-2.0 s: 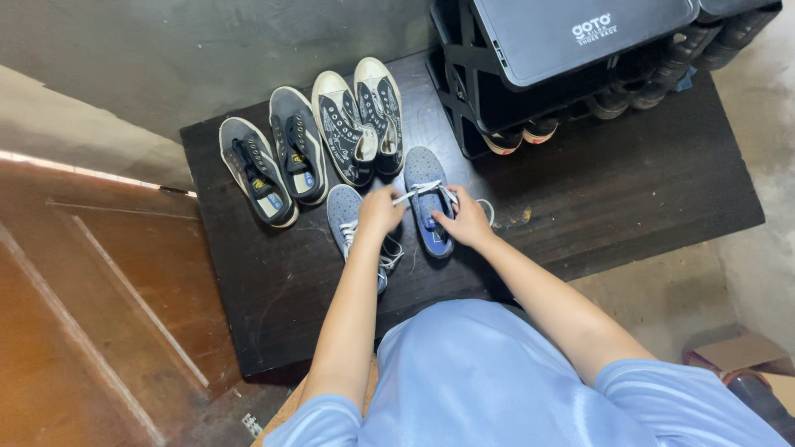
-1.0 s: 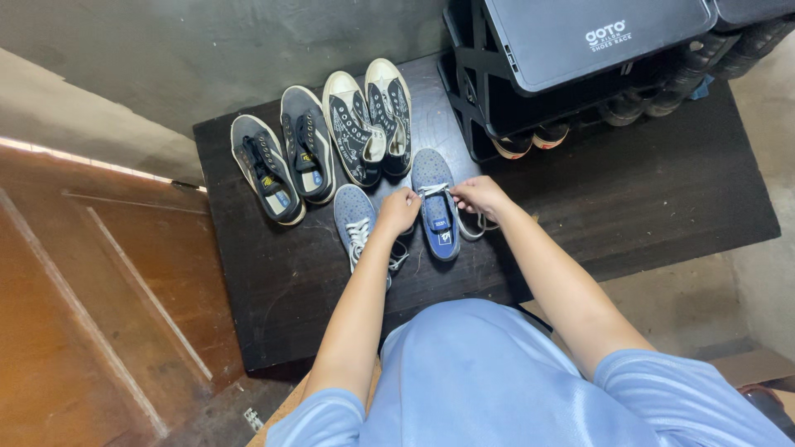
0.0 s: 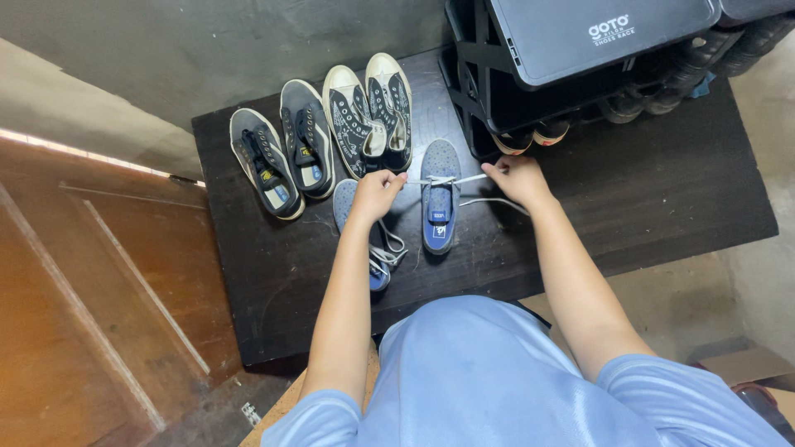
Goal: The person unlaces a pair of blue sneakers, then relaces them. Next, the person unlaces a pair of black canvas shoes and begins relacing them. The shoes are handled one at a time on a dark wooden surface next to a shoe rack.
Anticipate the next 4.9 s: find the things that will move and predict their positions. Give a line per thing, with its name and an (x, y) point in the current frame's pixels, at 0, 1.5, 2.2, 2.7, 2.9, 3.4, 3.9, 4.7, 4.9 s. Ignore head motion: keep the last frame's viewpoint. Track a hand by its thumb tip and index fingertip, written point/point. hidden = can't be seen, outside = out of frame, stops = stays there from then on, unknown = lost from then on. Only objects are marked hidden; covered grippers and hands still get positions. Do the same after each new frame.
white shoelace: (440, 181) (437, 179) (438, 180) (436, 183) (441, 181) (441, 182) (439, 181) (466, 187) (459, 191)
left hand: (407, 175)/(399, 186) (425, 167)/(418, 177) (393, 152)/(379, 131) (408, 171)/(417, 156) (436, 187)/(435, 180) (440, 195)/(438, 192) (442, 194)/(439, 191) (429, 194)/(422, 188) (435, 189)/(428, 185)
right hand: (483, 167)/(496, 170) (437, 166)/(431, 156) (448, 207)/(452, 190) (446, 200)/(451, 186) (449, 200)/(451, 188) (450, 201)/(451, 190) (449, 199)/(449, 190) (570, 142)/(560, 140) (480, 177)/(481, 170)

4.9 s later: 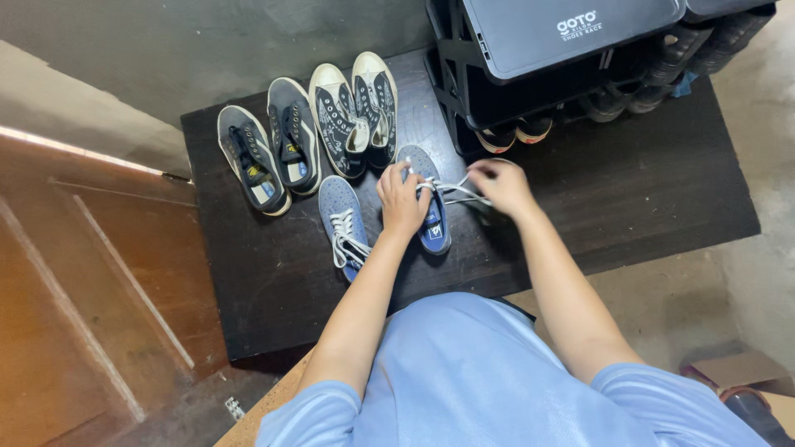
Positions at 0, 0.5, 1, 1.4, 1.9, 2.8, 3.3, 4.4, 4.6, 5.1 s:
white shoelace: (453, 189) (430, 183) (453, 194) (447, 190) (446, 189) (431, 186) (430, 187) (452, 188) (461, 196) (447, 184)
left hand: (429, 186)/(422, 182) (435, 193)/(421, 187) (423, 205)/(421, 184) (421, 207)/(418, 187) (420, 208)/(416, 189) (418, 206)/(415, 186) (417, 206)/(413, 187) (414, 209)/(413, 188) (454, 204)/(441, 173) (411, 164)/(408, 161)
right hand: (474, 175)/(476, 168) (436, 190)/(441, 188) (482, 202)/(488, 202) (461, 199)/(463, 185) (469, 193)/(471, 191) (443, 189)/(449, 188) (439, 189)/(441, 181) (525, 146)/(523, 164) (493, 161)/(495, 174) (575, 124)/(561, 143)

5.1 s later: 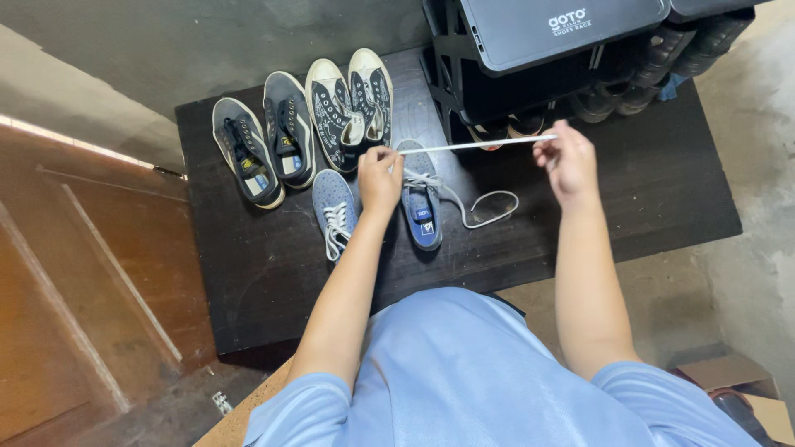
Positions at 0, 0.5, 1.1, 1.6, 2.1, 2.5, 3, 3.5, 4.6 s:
white shoelace: (437, 179) (444, 183) (408, 184) (409, 185) (408, 184) (408, 187) (408, 186) (416, 186) (409, 181)
left hand: (402, 159)/(399, 157) (409, 199)/(398, 189) (400, 200)/(400, 196) (402, 199)/(401, 194) (401, 199)/(402, 194) (399, 196)/(403, 191) (325, 167)/(332, 167) (396, 192)/(393, 193) (400, 178)/(398, 179)
right hand: (561, 119)/(548, 137) (535, 119)/(533, 111) (412, 189)/(414, 185) (414, 190)/(416, 186) (414, 189)/(415, 185) (409, 193)/(412, 190) (429, 194)/(435, 165) (427, 199)/(438, 167) (408, 181)/(406, 167)

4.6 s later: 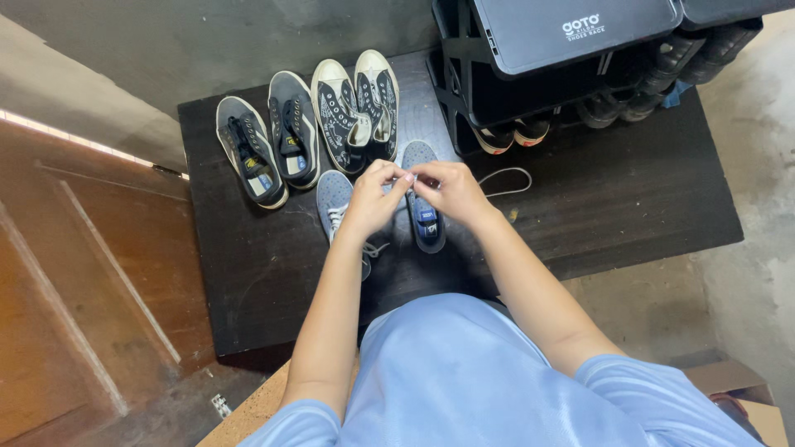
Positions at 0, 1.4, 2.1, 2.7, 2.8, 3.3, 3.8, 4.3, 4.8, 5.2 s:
white shoelace: (415, 181) (429, 178) (433, 178) (464, 186) (462, 188) (456, 186) (453, 189) (450, 187) (445, 185) (444, 184)
left hand: (406, 178)/(403, 179) (435, 191)/(434, 188) (439, 189)/(437, 186) (428, 190)/(426, 188) (428, 189)/(425, 189) (429, 192)/(421, 189) (417, 192)/(411, 177) stops
right hand: (414, 181)/(412, 167) (446, 194)/(444, 188) (447, 187)/(444, 190) (568, 171)/(556, 171) (535, 161)/(532, 159) (476, 187)/(475, 190) (470, 207)/(472, 201) (463, 195)/(459, 201) (450, 187)/(456, 190) (460, 185)/(465, 186)

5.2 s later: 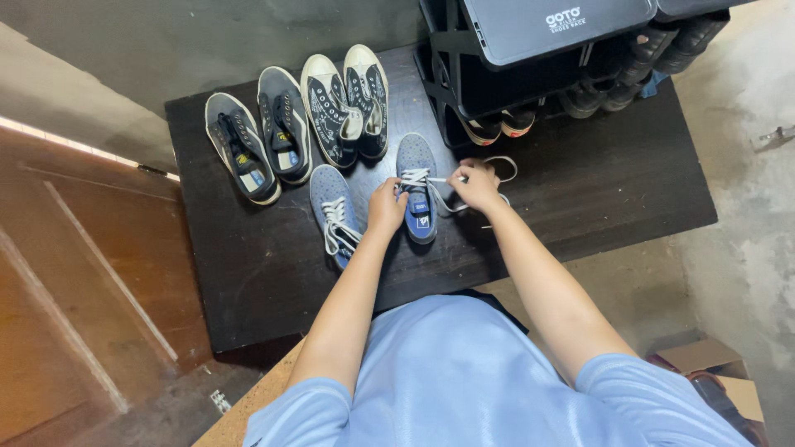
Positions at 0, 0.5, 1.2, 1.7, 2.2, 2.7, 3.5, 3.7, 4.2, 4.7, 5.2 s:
white shoelace: (432, 181) (462, 200) (448, 186) (416, 182) (409, 182) (409, 181) (412, 180) (410, 192) (401, 188) (407, 186) (417, 179)
left hand: (406, 195)/(400, 182) (455, 186)/(455, 179) (419, 194)/(404, 176) (400, 198)/(398, 193) (397, 201)/(400, 194) (398, 202)/(401, 196) (394, 197)/(397, 193) (387, 194)/(389, 193) (210, 153)/(213, 149) (358, 160)/(356, 153) (429, 195)/(428, 190)
right hand: (448, 183)/(454, 183) (461, 182)/(465, 186) (562, 115)/(555, 121) (424, 184)/(423, 176) (408, 192)/(410, 188) (408, 192)/(409, 188) (403, 196)/(406, 192) (411, 203)/(411, 185) (428, 200)/(436, 170) (431, 203)/(436, 193) (439, 201)/(439, 193)

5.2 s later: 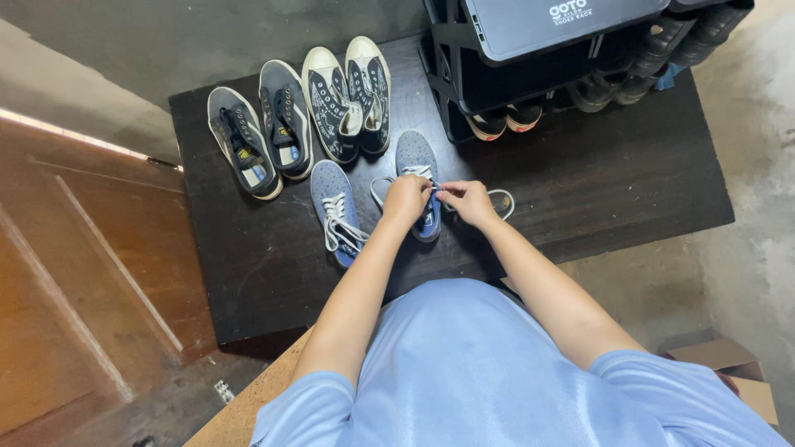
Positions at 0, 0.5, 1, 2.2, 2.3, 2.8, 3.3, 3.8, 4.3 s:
white shoelace: (417, 174) (417, 172) (429, 177) (431, 183) (427, 181) (431, 180) (470, 187) (460, 169) (410, 177)
left hand: (430, 190)/(429, 185) (433, 189)/(432, 185) (403, 162)/(404, 157) (418, 197)/(398, 167) (412, 196)/(400, 169) (407, 191)/(401, 169) (469, 172)/(467, 153) (433, 176)/(426, 160) (398, 195)/(394, 186)
right hand: (440, 196)/(440, 188) (438, 195)/(439, 188) (453, 178)/(453, 180) (455, 178)/(464, 183) (440, 179)/(446, 179) (455, 161)/(457, 170) (477, 144)/(475, 160) (558, 103)/(550, 129) (414, 187)/(412, 178)

